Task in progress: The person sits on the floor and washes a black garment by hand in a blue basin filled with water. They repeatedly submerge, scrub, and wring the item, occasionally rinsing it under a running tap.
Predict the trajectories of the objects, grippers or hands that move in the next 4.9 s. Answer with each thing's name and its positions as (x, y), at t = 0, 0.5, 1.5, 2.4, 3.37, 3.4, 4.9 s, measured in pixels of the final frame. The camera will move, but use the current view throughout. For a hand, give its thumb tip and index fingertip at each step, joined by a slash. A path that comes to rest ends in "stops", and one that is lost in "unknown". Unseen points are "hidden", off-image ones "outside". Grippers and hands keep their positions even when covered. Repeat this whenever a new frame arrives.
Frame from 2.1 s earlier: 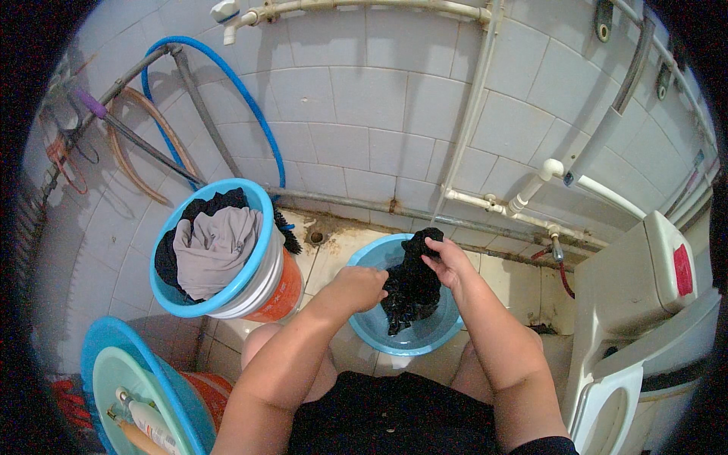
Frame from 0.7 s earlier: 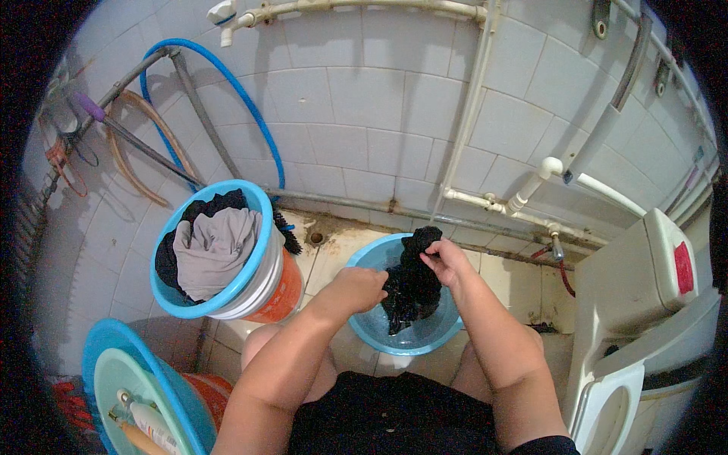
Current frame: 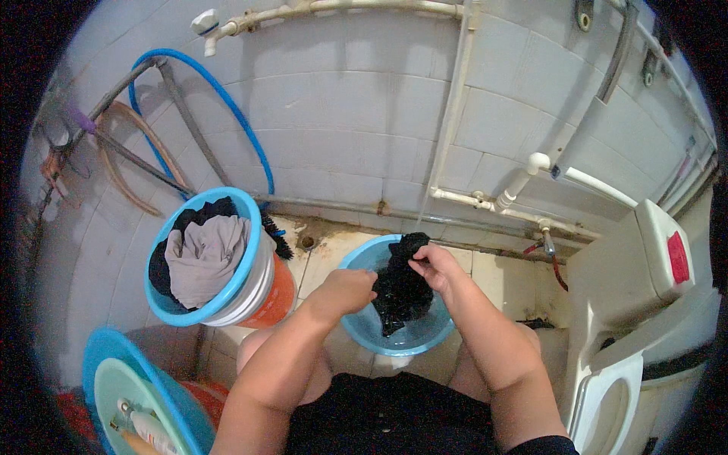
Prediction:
black garment with white lace trim: (402, 284) (416, 296) (412, 280) (416, 295) (399, 294) (392, 293) (400, 300)
left hand: (372, 296)/(372, 280) (414, 307)/(427, 258) (409, 232)/(403, 214) (394, 258)/(391, 235) (406, 259)/(400, 233) (403, 259)/(396, 233) (404, 280)/(400, 256)
right hand: (414, 254)/(416, 245) (429, 292)/(423, 283) (454, 270)/(448, 258) (444, 271)/(437, 257) (523, 9)/outside unknown

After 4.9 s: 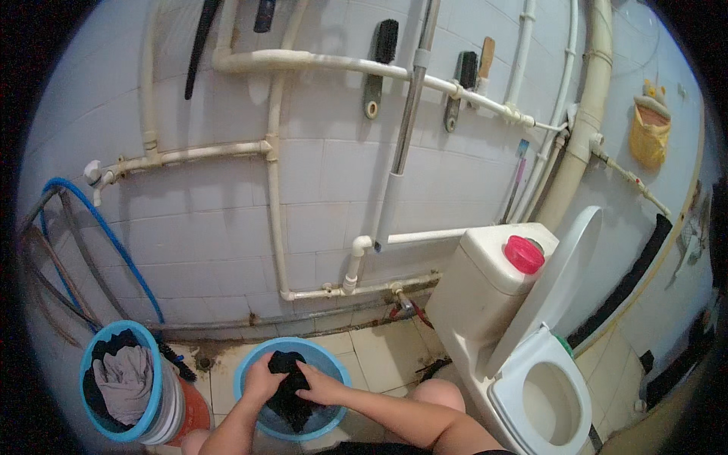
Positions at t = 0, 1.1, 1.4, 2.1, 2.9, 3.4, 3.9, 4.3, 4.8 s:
black garment with white lace trim: (290, 390) (292, 395) (295, 391) (294, 373) (281, 376) (292, 381) (289, 368) (285, 376) (277, 366)
left hand: (286, 373)/(276, 355) (288, 375)/(278, 359) (290, 373)/(281, 357) (298, 382)/(287, 349) (259, 358)/(254, 331) (277, 363)/(277, 361) (304, 377)/(303, 368) (264, 341)/(282, 340) (236, 330)/(256, 323)
right hand: (297, 391)/(298, 358) (284, 389)/(291, 353) (290, 383)/(295, 360) (293, 356)/(286, 336) (293, 362)/(283, 357) (306, 342)/(296, 341) (301, 338)/(293, 331) (302, 352)/(293, 342) (299, 385)/(294, 370)

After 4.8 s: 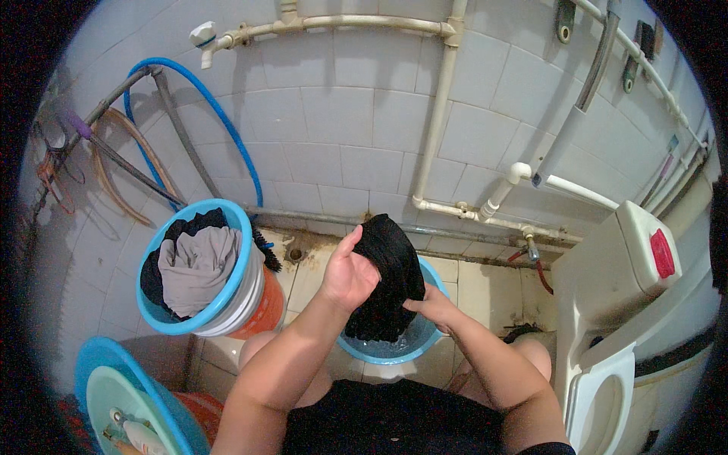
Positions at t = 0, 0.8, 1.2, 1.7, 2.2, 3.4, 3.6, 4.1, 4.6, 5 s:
black garment with white lace trim: (389, 279) (407, 281) (396, 288) (393, 287) (396, 292) (397, 290) (391, 282) (389, 282) stops
left hand: (361, 227)/(386, 224) (402, 292)/(391, 264) (390, 262)/(392, 260) (378, 253)/(373, 259) (347, 226)/(352, 226) (367, 248)/(376, 246) (338, 223)/(349, 222) (311, 221)/(327, 224) unknown
right hand: (402, 305)/(401, 286) (435, 241)/(418, 243) (408, 281)/(415, 251) (439, 253)/(434, 240) (426, 295)/(420, 262) (447, 292)/(440, 264) (455, 284)/(460, 276) (448, 264)/(442, 265) (446, 280)/(443, 268) (449, 261)/(450, 262)

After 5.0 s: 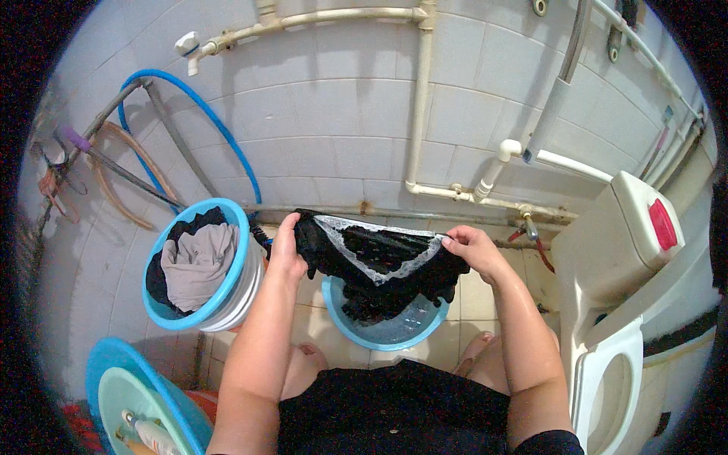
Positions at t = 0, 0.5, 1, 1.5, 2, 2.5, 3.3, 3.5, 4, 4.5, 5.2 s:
black garment with white lace trim: (381, 266) (383, 267) (393, 271) (394, 268) (390, 271) (391, 273) (389, 276) (388, 283) (394, 288) (388, 293) (375, 280)
left hand: (298, 212)/(313, 213) (309, 216)/(322, 220) (347, 249)/(353, 240) (334, 221)/(339, 220) (341, 225)/(348, 229) (344, 229)/(348, 229) (349, 226)/(354, 227) (375, 236)/(377, 238) (391, 250)/(386, 243) (401, 272)/(401, 230) (372, 246)/(377, 245)
right hand: (444, 243)/(445, 243) (441, 241)/(438, 242) (449, 220)/(444, 224) (448, 227)/(444, 227) (444, 229)/(441, 231) (436, 239)/(435, 232) (426, 241)/(421, 245) (405, 259)/(398, 246) (401, 268)/(394, 245) (406, 274)/(395, 248) (395, 291)/(389, 276)

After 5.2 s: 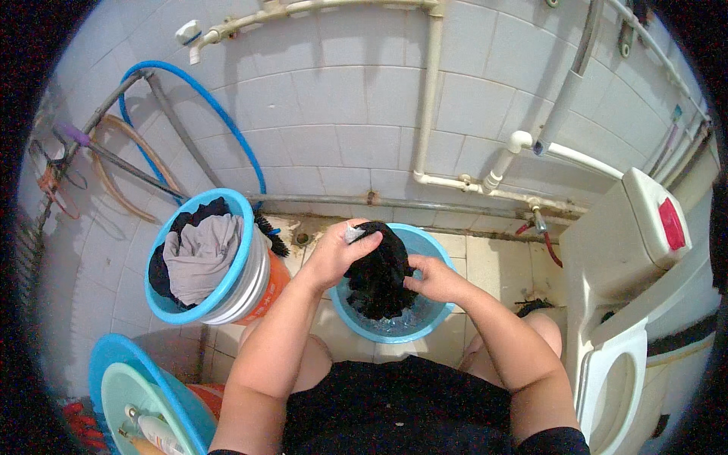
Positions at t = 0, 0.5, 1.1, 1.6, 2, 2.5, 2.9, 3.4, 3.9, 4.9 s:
black garment with white lace trim: (381, 273) (373, 261) (371, 259) (389, 282) (387, 270) (395, 122) (366, 208) (388, 287) (393, 291) (394, 267)
left hand: (379, 238)/(384, 237) (357, 208)/(364, 213) (352, 208)/(361, 213) (402, 260)/(395, 237) (379, 231)/(375, 234) unknown
right hand: (402, 284)/(395, 268) (404, 275)/(401, 261) (391, 282)/(397, 270) (408, 253)/(403, 247) (427, 243)/(433, 200) (377, 293)/(394, 235) (459, 199)/(459, 182) (414, 287)/(405, 265) (400, 297)/(398, 282) (424, 223)/(419, 202)

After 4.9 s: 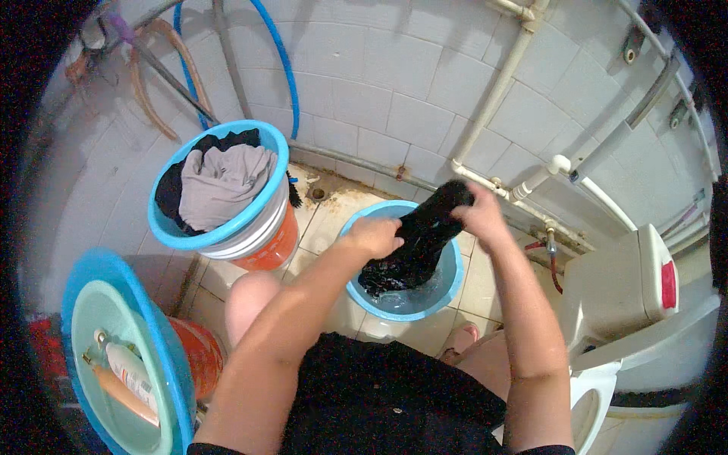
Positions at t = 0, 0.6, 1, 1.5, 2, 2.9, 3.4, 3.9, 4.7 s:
black garment with white lace trim: (415, 245) (394, 265) (401, 260) (399, 274) (426, 237) (396, 265) (400, 276) (424, 236) (407, 273)
left hand: (400, 243)/(396, 228) (387, 209)/(380, 196) (371, 236)/(363, 219) (367, 237)/(356, 225) (358, 229)/(349, 221) (347, 233)/(344, 212) (355, 248)/(351, 229) (371, 238)/(361, 227) (357, 243)/(353, 221)
right hand: (456, 211)/(455, 189) (400, 236)/(410, 212) (393, 267)/(386, 248) (404, 304)/(406, 287) (493, 210)/(489, 168) (379, 285)/(384, 258) (388, 258)/(396, 247) (460, 234)/(462, 217) (388, 291)/(375, 277)

